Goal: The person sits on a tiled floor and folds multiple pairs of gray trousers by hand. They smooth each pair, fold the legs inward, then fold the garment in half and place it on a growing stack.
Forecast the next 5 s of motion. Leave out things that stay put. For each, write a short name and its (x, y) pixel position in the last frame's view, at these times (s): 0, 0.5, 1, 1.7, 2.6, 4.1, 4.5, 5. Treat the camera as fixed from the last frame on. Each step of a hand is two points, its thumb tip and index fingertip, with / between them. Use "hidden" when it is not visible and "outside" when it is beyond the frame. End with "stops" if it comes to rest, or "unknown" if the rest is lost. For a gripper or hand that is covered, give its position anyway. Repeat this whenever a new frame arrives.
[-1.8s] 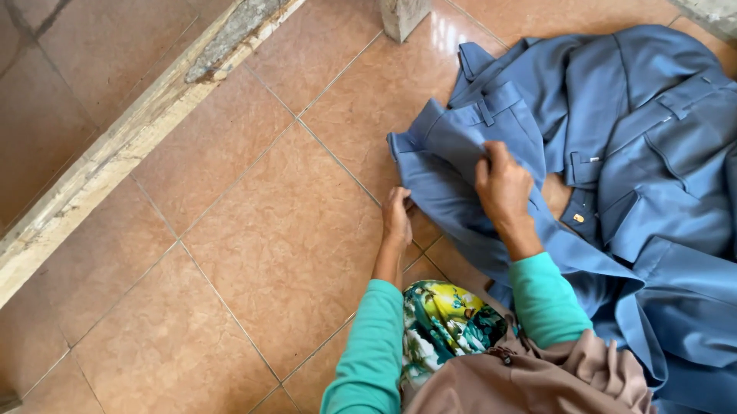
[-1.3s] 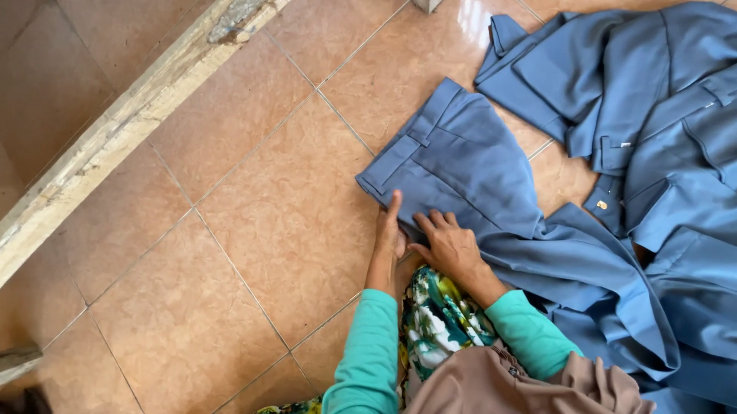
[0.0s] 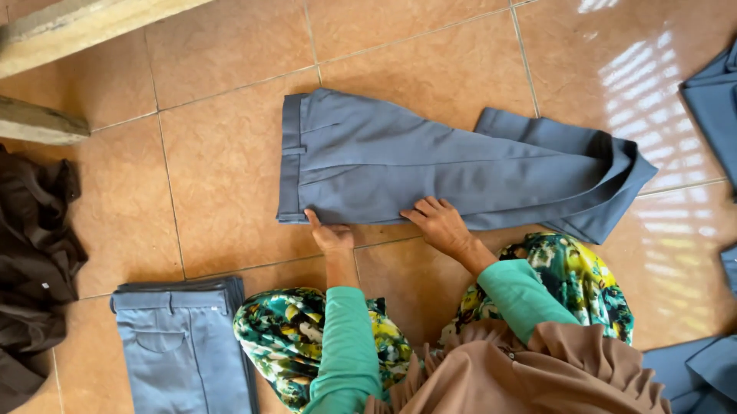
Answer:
blue-gray trousers: (461, 173) (440, 174) (351, 199) (313, 188) (320, 198) stops
left hand: (307, 209)/(320, 208) (365, 206)/(377, 211) (307, 239)/(322, 247) (306, 179)/(314, 187) (241, 251)/(244, 262) (310, 233)/(316, 229) (311, 237)/(310, 252) (316, 238)/(311, 241)
right hand: (415, 213)/(408, 215) (440, 217)/(429, 214) (425, 224)/(412, 222) (463, 210)/(458, 202) (428, 226)/(431, 210) (454, 186)/(470, 167) (462, 185)/(485, 166) (464, 183)/(483, 173)

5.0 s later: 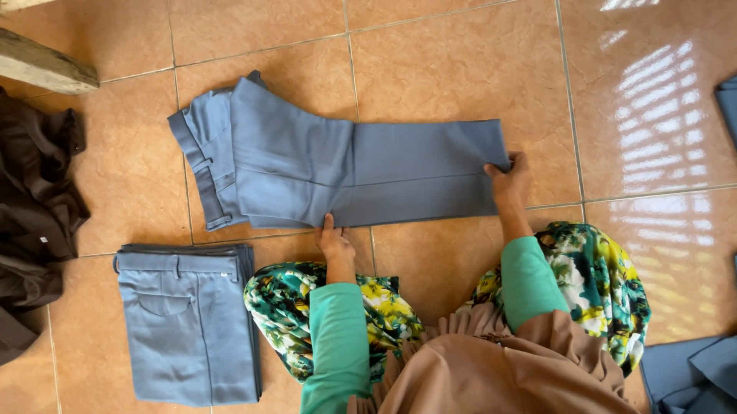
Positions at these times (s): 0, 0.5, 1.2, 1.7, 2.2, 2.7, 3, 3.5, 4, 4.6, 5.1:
blue-gray trousers: (334, 170) (359, 167) (361, 169) (364, 182) (370, 186) (373, 187) (376, 191) (375, 192) (369, 194) (364, 189) (362, 191)
left hand: (329, 210)/(322, 214) (405, 191)/(405, 188) (277, 174)/(269, 181) (303, 208)/(298, 199) (343, 231)/(349, 241) (336, 242)/(337, 246) (337, 249)/(331, 248) (365, 159)/(369, 148) (333, 155)/(329, 151) (448, 192)/(449, 169) (455, 190)/(452, 166)
right hand: (487, 165)/(507, 156) (530, 174)/(568, 138) (497, 169)/(516, 148) (495, 171)/(514, 149) (501, 171)/(517, 149) (502, 172)/(518, 149) (504, 174)/(520, 150) (503, 174)/(521, 151) (503, 174)/(520, 152) (463, 185)/(473, 162) (457, 182)/(461, 160)

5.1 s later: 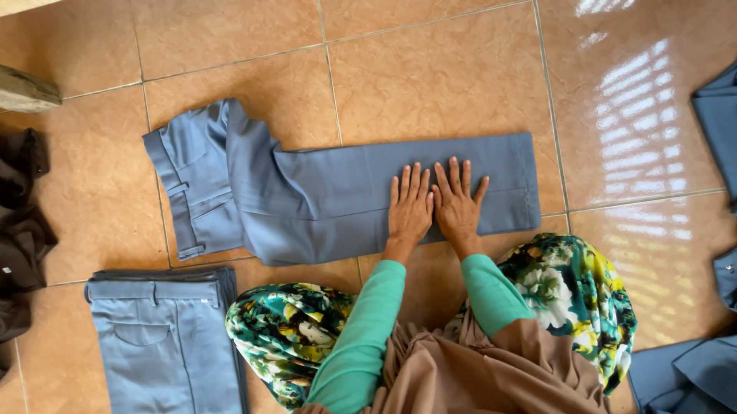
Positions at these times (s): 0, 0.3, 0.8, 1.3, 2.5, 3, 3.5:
blue-gray trousers: (340, 198) (335, 194) (335, 199) (341, 191) (371, 174) (368, 165) (368, 169)
left hand: (433, 194)/(429, 170) (364, 167)/(359, 143) (400, 178)/(398, 154) (381, 210)/(366, 189) (496, 247)/(502, 234) (353, 219)/(354, 210) (360, 205)/(356, 207)
right hand: (434, 186)/(437, 163) (494, 180)/(509, 158) (466, 175)/(471, 152) (505, 183)/(535, 169) (451, 114)/(473, 72) (449, 195)/(448, 181) (512, 198)/(520, 181)

